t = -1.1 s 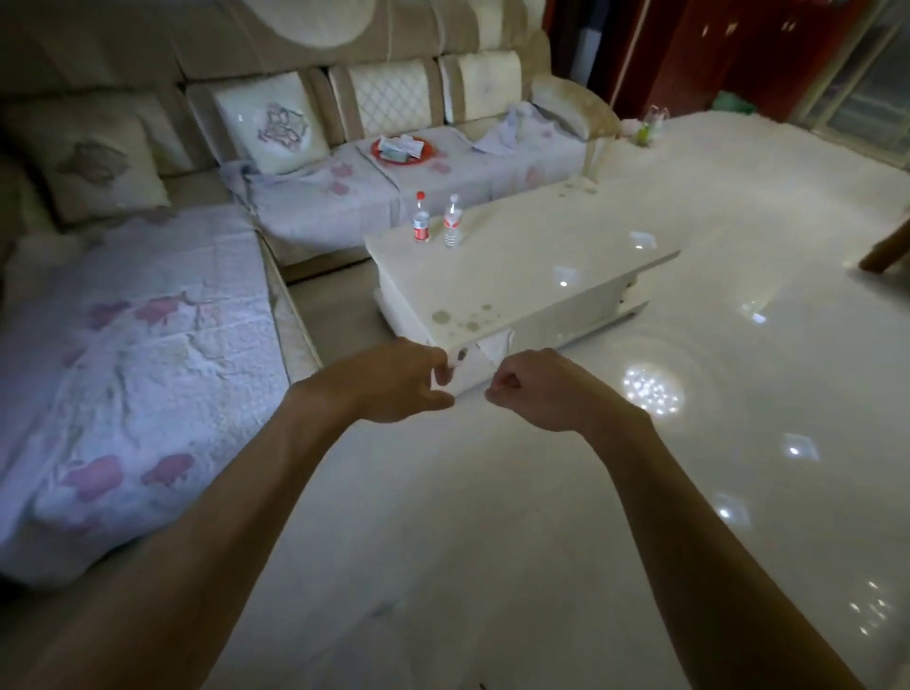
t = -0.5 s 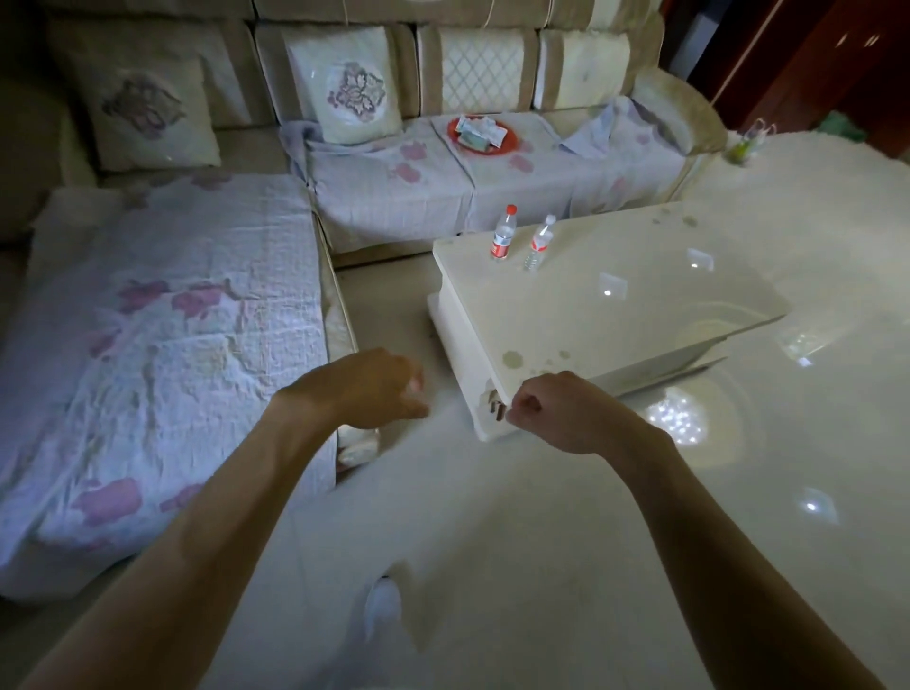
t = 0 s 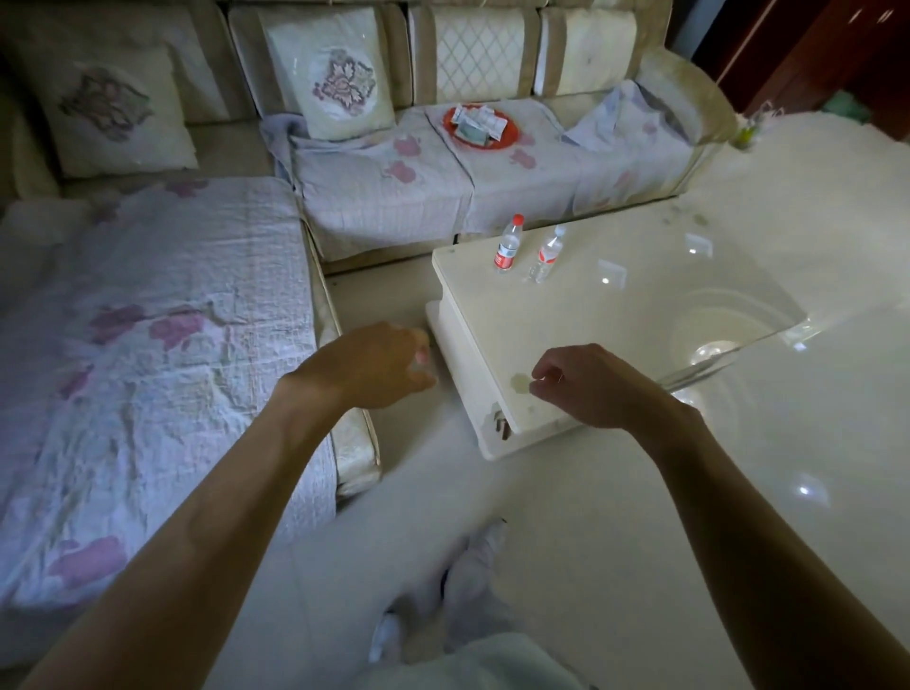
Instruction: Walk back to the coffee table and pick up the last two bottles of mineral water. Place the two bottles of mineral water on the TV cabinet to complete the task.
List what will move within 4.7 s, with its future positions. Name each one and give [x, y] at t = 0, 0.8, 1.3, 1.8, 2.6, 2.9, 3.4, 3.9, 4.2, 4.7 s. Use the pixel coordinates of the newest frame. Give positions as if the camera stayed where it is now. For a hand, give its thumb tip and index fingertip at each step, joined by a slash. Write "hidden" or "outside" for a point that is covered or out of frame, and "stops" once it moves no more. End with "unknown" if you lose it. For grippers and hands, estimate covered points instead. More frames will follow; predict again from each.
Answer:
clear water bottle with red cap: [509, 243] [509, 243] [509, 243] [509, 243] [495, 260] [513, 306] [588, 446] [694, 675] outside outside
clear water bottle with white cap: [549, 255] [549, 255] [549, 255] [549, 255] [544, 300] [542, 355] [595, 550] outside outside outside
left hand: [436, 375]/[425, 359] [519, 197]/[509, 196] [503, 202]/[497, 206] [514, 226]/[513, 208] [501, 258]/[501, 244] [518, 306]/[521, 292] [589, 465]/[613, 441] outside outside outside
right hand: [534, 380]/[538, 376] [567, 216]/[569, 224] [546, 217]/[550, 223] [545, 234]/[571, 235] [532, 276]/[561, 289] [533, 326]/[560, 345] [590, 506]/[634, 567] outside outside outside

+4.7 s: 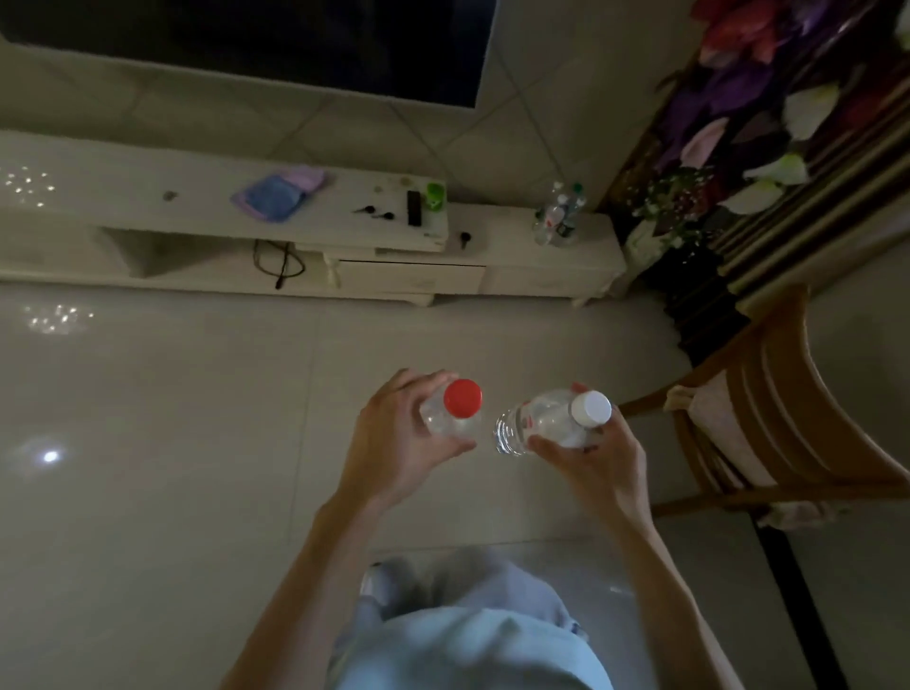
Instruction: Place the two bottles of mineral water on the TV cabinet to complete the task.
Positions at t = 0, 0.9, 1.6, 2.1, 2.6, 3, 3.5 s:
clear water bottle with red cap: [451, 410] [607, 225] [624, 171] [580, 172] [548, 206] [534, 206] [538, 210]
clear water bottle with white cap: [555, 421] [636, 260] [650, 201] [606, 177] [594, 212] [597, 211] [588, 214]
left hand: [478, 446]/[459, 378] [641, 236]/[631, 204] [646, 167]/[637, 148] [598, 162]/[583, 154] [564, 202]/[550, 192] [548, 204]/[535, 194] [547, 209]/[535, 196]
right hand: [527, 442]/[562, 391] [632, 255]/[655, 232] [645, 183]/[661, 177] [598, 164]/[610, 156] [589, 201]/[599, 200] [588, 206]/[600, 200] [585, 212]/[592, 202]

